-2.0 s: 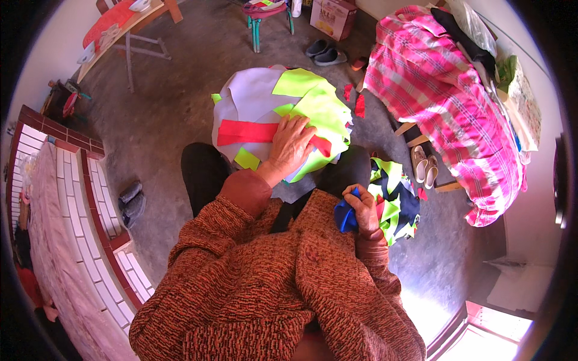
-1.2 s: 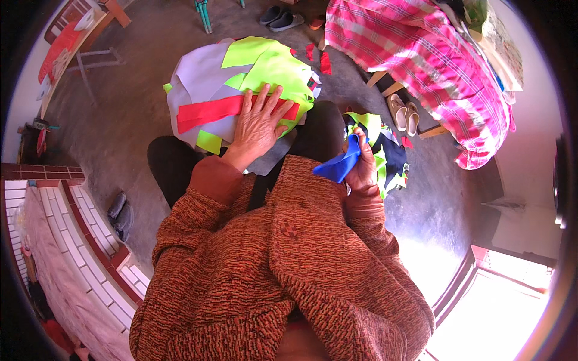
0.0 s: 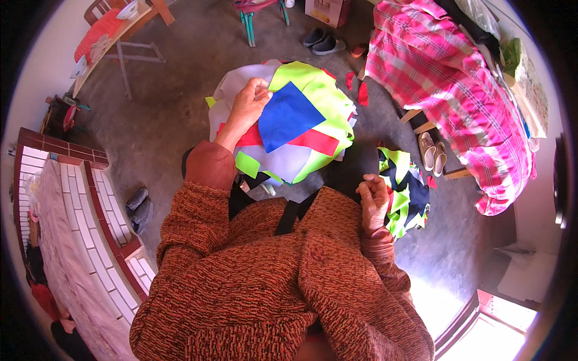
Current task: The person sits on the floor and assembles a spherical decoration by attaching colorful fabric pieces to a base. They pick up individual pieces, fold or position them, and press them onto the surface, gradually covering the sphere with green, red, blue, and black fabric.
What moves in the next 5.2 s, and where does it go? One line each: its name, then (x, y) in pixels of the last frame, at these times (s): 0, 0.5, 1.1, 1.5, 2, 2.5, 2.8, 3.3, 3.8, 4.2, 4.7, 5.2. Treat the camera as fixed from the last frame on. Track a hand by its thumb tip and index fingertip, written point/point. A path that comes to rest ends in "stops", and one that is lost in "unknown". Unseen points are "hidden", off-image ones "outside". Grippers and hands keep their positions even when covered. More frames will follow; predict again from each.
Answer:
bunch of mostly green fabric scraps: hidden hidden hidden hidden hidden hidden hidden hidden hidden (389, 205) (361, 198) (417, 211)
left hand: (268, 93)/(266, 85) (303, 116)/(302, 90) (300, 114)/(302, 90) (300, 114)/(301, 90) (303, 113)/(295, 90) (305, 113)/(295, 89) (304, 113)/(292, 89) (305, 115)/(291, 91) (303, 114)/(292, 91) (302, 113)/(291, 90) (301, 112)/(294, 90) (295, 113)/(297, 90)
right hand: (361, 186)/(366, 177) (404, 200)/(403, 198) (348, 232)/(348, 231) (344, 212)/(339, 216) (337, 222)/(334, 226) (346, 203)/(350, 194) (352, 213)/(356, 205) (327, 207)/(329, 196) (334, 210)/(338, 207) (389, 214)/(407, 213) (360, 206)/(368, 209) (410, 217)/(419, 217)

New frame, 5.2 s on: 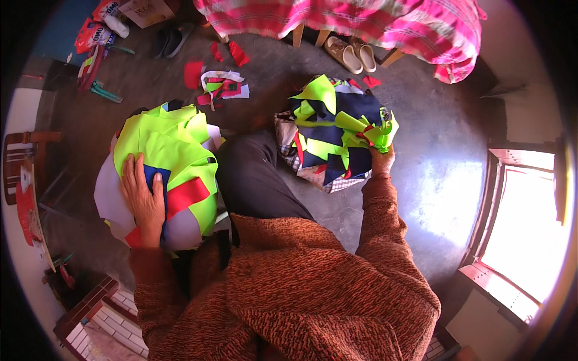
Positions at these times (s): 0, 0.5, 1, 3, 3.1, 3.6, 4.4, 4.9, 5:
bunch of mostly green fabric scraps: (372, 132) (381, 126) (259, 221) stops
large neon green fabric piece: hidden hidden hidden (143, 290) (140, 295) hidden (113, 214) (112, 232) (116, 234)
left hand: (157, 175)/(140, 155) (157, 171)/(141, 154) (224, 222)/(252, 205) (102, 248)/(99, 236) (97, 251)/(94, 238) unknown
right hand: (368, 143)/(379, 135) (392, 134)/(401, 123) (276, 211)/(264, 208) (269, 219)/(266, 218) (269, 219)/(266, 217) (269, 213)/(266, 213) stops

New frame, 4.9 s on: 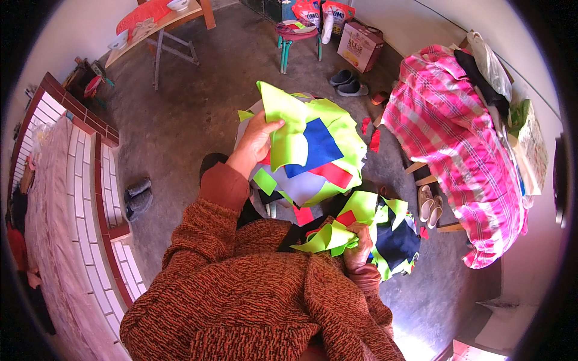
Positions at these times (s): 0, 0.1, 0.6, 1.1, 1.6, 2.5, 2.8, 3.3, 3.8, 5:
bunch of mostly green fabric scraps: (336, 234) (336, 233) (335, 234) (337, 235) (338, 235) (334, 235) (334, 233) (339, 234) (344, 238) (352, 234)
large neon green fabric piece: (285, 126) (282, 131) (274, 145) (273, 146) (274, 138) (285, 133) stops
wide neon green fabric piece: (362, 205) (363, 205) (360, 205) (362, 205) (363, 205) (362, 204) (363, 203) (365, 204) (369, 210) (306, 169)
curved neon green fabric piece: hidden hidden hidden hidden hidden hidden (324, 236) (328, 237) (335, 240) (346, 236)
left hand: (285, 121)/(285, 108) (280, 135)/(282, 123) (267, 163)/(260, 144) (263, 117)/(256, 100) (276, 86)/(273, 86) (284, 134)/(284, 117) (283, 137)/(284, 118) (351, 203)/(357, 188) (365, 204)/(367, 197) (299, 143)/(299, 132)
right hand: (347, 234)/(351, 229) (347, 234)/(351, 229) (347, 234)/(351, 229) (347, 234)/(351, 230) (347, 236)/(351, 231) (348, 233)/(351, 228) (346, 233)/(350, 227) (343, 232)/(353, 227) (348, 236)/(358, 232) (357, 233)/(367, 231)

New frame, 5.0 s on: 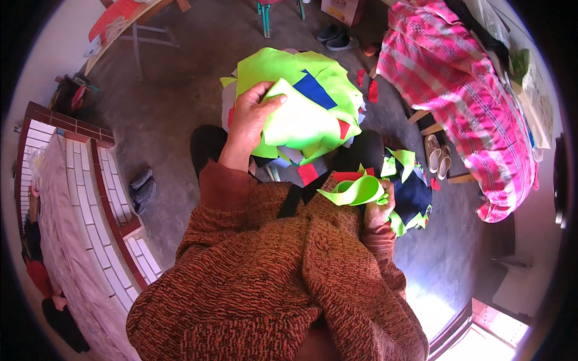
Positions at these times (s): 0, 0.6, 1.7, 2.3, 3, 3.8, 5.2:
bunch of mostly green fabric scraps: (359, 190) (357, 190) (359, 179) (367, 186) (358, 177) (357, 179) (370, 182)
wide neon green fabric piece: (296, 122) (285, 128) (279, 99) stops
curved neon green fabric piece: (352, 192) (352, 193) (352, 177) (361, 183) (336, 119) (326, 91) (312, 115)
long neon green fabric strip: hidden hidden hidden hidden (349, 169) (349, 169) (359, 159)
red rectangular fabric piece: (347, 176) (347, 177) (342, 164) (342, 172) (341, 181) (342, 183) (352, 185)
left hand: (285, 97)/(284, 85) (299, 112)/(311, 103) (306, 106)/(306, 85) (359, 180)/(378, 177) (331, 90)/(340, 88) (307, 71)/(304, 66) (352, 148)/(352, 150)

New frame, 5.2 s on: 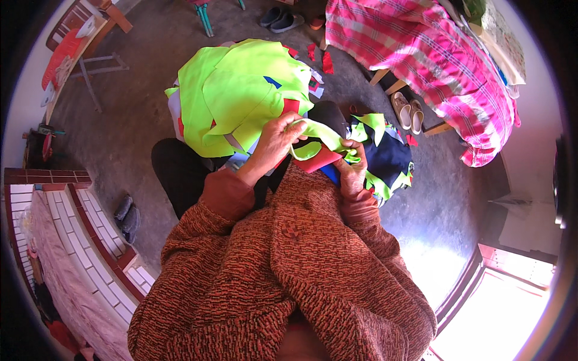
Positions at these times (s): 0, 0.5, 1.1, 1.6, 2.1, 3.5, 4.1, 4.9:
bunch of mostly green fabric scraps: (336, 153) (337, 159) (340, 159) (343, 160) (340, 157) (347, 158) stops
long neon green fabric strip: (318, 133) (294, 119) (234, 90) (282, 21) (254, 101) (250, 98) stops
red rectangular fabric piece: (318, 161) (316, 157) (316, 157) (318, 158) (315, 157) (322, 162) (275, 140) (231, 60)
left hand: (306, 124)/(308, 125) (252, 90)/(260, 86) (239, 86)/(245, 71) (286, 25)/(299, 3) (237, 124)/(241, 106) (330, 161)/(324, 152) (282, 118)/(278, 120) (225, 59)/(216, 54)
right hand: (332, 155)/(344, 144) (334, 157)/(339, 151) stops

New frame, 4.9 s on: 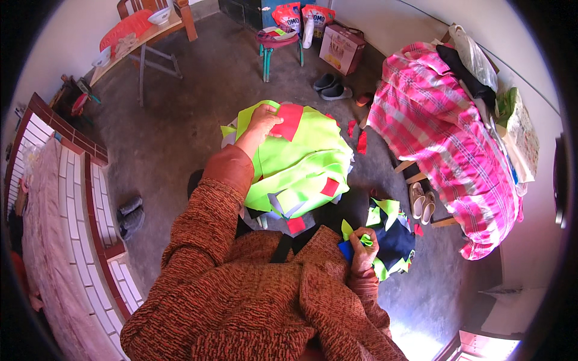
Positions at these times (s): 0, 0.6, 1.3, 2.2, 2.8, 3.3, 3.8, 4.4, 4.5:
thin neon green fabric strip: (349, 231) (345, 228) (348, 236) (301, 164) (265, 180) (258, 184) (272, 184) stops
left hand: (282, 118)/(276, 110) (290, 144)/(285, 131) (344, 238)/(341, 233) (304, 163)/(300, 161) (252, 165)/(252, 162) (249, 179)/(243, 169) (248, 173)/(242, 162) (344, 246)/(338, 237) (345, 243)/(338, 236)
right hand: (350, 237)/(357, 236) (349, 233)/(354, 231) (374, 233)/(367, 232) (351, 233)/(357, 228) (351, 233)/(355, 229) (346, 248)/(351, 230) (347, 244)/(355, 230) (361, 238)/(365, 228) (362, 238)/(365, 228)

